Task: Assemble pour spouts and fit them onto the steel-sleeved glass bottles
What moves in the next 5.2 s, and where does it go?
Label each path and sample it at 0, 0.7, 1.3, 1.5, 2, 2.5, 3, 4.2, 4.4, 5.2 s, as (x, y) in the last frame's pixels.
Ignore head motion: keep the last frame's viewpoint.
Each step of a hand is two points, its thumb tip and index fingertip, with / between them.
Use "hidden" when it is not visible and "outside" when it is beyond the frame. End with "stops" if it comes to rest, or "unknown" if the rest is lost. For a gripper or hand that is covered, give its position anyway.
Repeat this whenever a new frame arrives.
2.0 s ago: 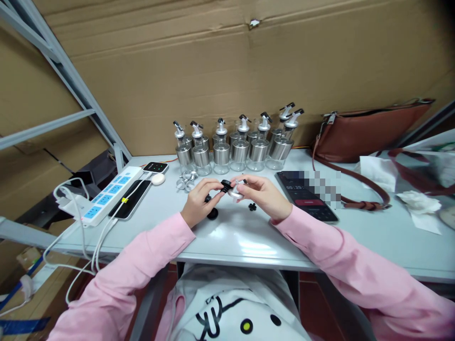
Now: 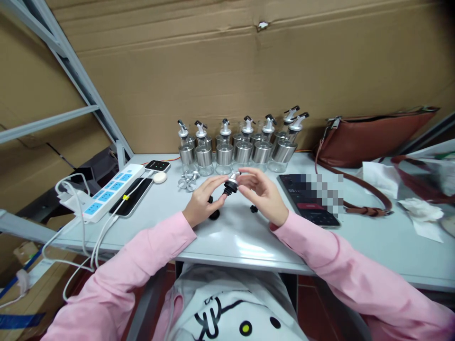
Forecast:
black ribbed spout stopper: (230, 188) (228, 194) (229, 197) (228, 197) (229, 193) (229, 194) (228, 199) (229, 201) (230, 202) (231, 206)
silver pour spout body: (233, 179) (233, 184) (234, 187) (233, 188) (231, 184) (229, 186) (226, 191) (228, 194) (229, 194) (231, 198)
left hand: (225, 195)/(231, 180) (225, 200)/(231, 185) (224, 202)/(232, 190) (224, 202)/(232, 191) (227, 201)/(231, 183) (226, 201)/(230, 186) (226, 206)/(222, 200) (225, 208)/(223, 204) (226, 209)/(223, 205) (227, 213)/(223, 208)
right hand: (238, 188)/(236, 173) (235, 196)/(233, 191) (235, 198)/(236, 197) (235, 198)/(236, 198) (234, 196)/(236, 190) (235, 199)/(230, 186) (235, 204)/(227, 195) (236, 208)/(229, 198) (236, 210)/(230, 198) (236, 215)/(236, 204)

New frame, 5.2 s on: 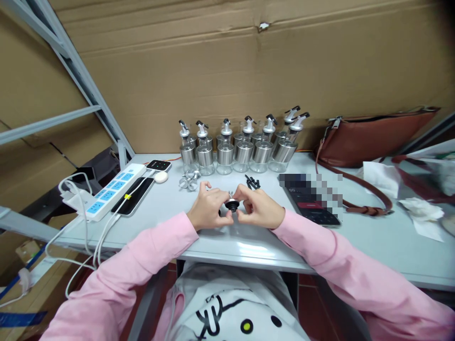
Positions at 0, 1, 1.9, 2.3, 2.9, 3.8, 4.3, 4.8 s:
black ribbed spout stopper: (232, 206) (233, 198) (227, 197) (225, 195) (225, 195) (225, 198) stops
silver pour spout body: (232, 197) (232, 189) (229, 186) (228, 185) (228, 185) (229, 191) stops
black spout lever cap: hidden hidden (248, 180) (240, 190) (233, 202) (239, 179) (237, 184) (236, 187)
left hand: (228, 212)/(224, 207) (234, 204)/(233, 191) (228, 200)/(233, 192) (227, 199)/(232, 191) (227, 199)/(232, 191) (223, 202)/(231, 187) (224, 202)/(231, 185) (224, 203)/(235, 180)
right hand: (237, 214)/(238, 203) (237, 205)/(241, 194) (253, 186)/(250, 188) (244, 197)/(241, 197) (237, 207)/(239, 205) (241, 188)/(247, 188) (238, 194)/(246, 192) (235, 200)/(244, 196)

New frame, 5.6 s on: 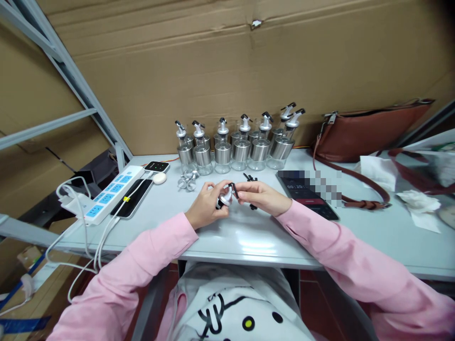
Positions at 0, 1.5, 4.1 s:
silver pour spout body: (227, 196) (228, 199) (245, 178)
black spout lever cap: (234, 189) (233, 191) (250, 171)
left hand: (221, 205)/(231, 184) (222, 206)/(233, 187) (170, 112)/(179, 111)
right hand: (237, 197)/(227, 195) (234, 200)/(228, 196) (245, 177)/(241, 175)

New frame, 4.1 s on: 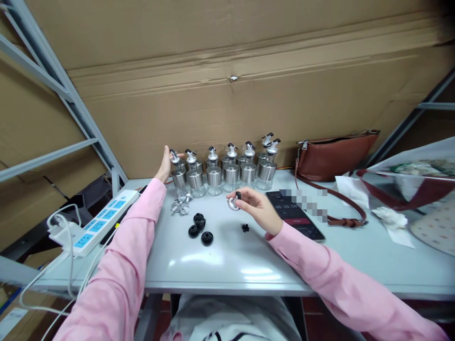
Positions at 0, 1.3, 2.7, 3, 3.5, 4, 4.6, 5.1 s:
black ribbed spout stopper: hidden hidden hidden (244, 193) (228, 186) (223, 191) hidden hidden
silver pour spout body: (234, 202) (243, 192) (248, 191) (245, 188) (227, 177) (222, 183) (224, 186) (223, 188)
black spout lever cap: (238, 195) (248, 183) (251, 182) (250, 179) (228, 166) (222, 174) (224, 175) (224, 179)
steel-sleeved glass bottle: (173, 169) (223, 206) (222, 207) (223, 210) (224, 214) stops
left hand: (166, 142)/(174, 140) (229, 195)/(222, 200) (228, 205)/(224, 180) (233, 213)/(229, 195) (234, 218)/(227, 199) stops
right hand: (234, 201)/(231, 198) (248, 187)/(243, 183) (252, 185)/(243, 180) (250, 185)/(250, 173) (231, 173)/(225, 160) (227, 180)/(222, 169) (226, 180)/(220, 171) (225, 183)/(219, 175)

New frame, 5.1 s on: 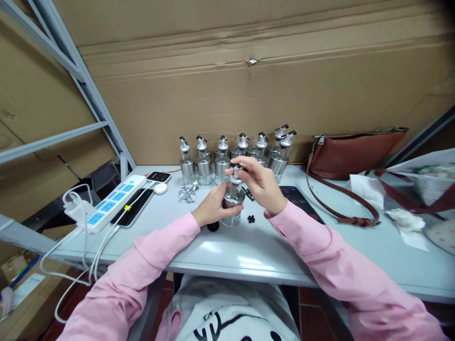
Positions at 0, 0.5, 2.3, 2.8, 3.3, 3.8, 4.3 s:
silver pour spout body: (236, 175) (237, 166) (182, 138) (188, 138) stops
black spout lever cap: (237, 166) (239, 157) (181, 133) (187, 133) stops
steel-sleeved glass bottle: (232, 204) (232, 198) (180, 159) hidden hidden hidden hidden
pile of silver spout bodies: (188, 192) (188, 192) (188, 192) (188, 192) (188, 192) (193, 191) (208, 190)
left hand: (242, 208)/(237, 188) (237, 204)/(233, 178) (176, 151)/(185, 154) (199, 170)/(179, 152) (189, 166)/(176, 152) (197, 181)/(194, 185) (214, 191)/(213, 186)
right hand: (237, 171)/(230, 163) (266, 163)/(267, 149) (265, 166)/(263, 161) (265, 165)/(261, 162) (265, 167)/(261, 162) (263, 169)/(259, 165) (260, 171)/(256, 166)

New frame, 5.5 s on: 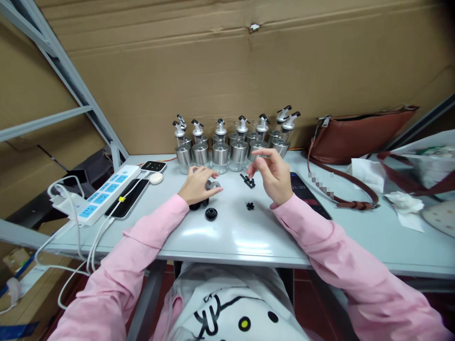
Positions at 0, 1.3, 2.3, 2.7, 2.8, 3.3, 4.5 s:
second silver pour spout body: (212, 185) (233, 188) stops
left hand: (220, 187)/(217, 179) (233, 207)/(234, 189) (233, 201)/(236, 188) (230, 201)/(237, 190) (228, 201)/(237, 190) stops
right hand: (258, 159)/(253, 155) (235, 181)/(231, 180) (237, 180)/(236, 180) (236, 181)/(237, 181) (237, 182)/(236, 181) (245, 199)/(246, 197) (243, 198)/(243, 194)

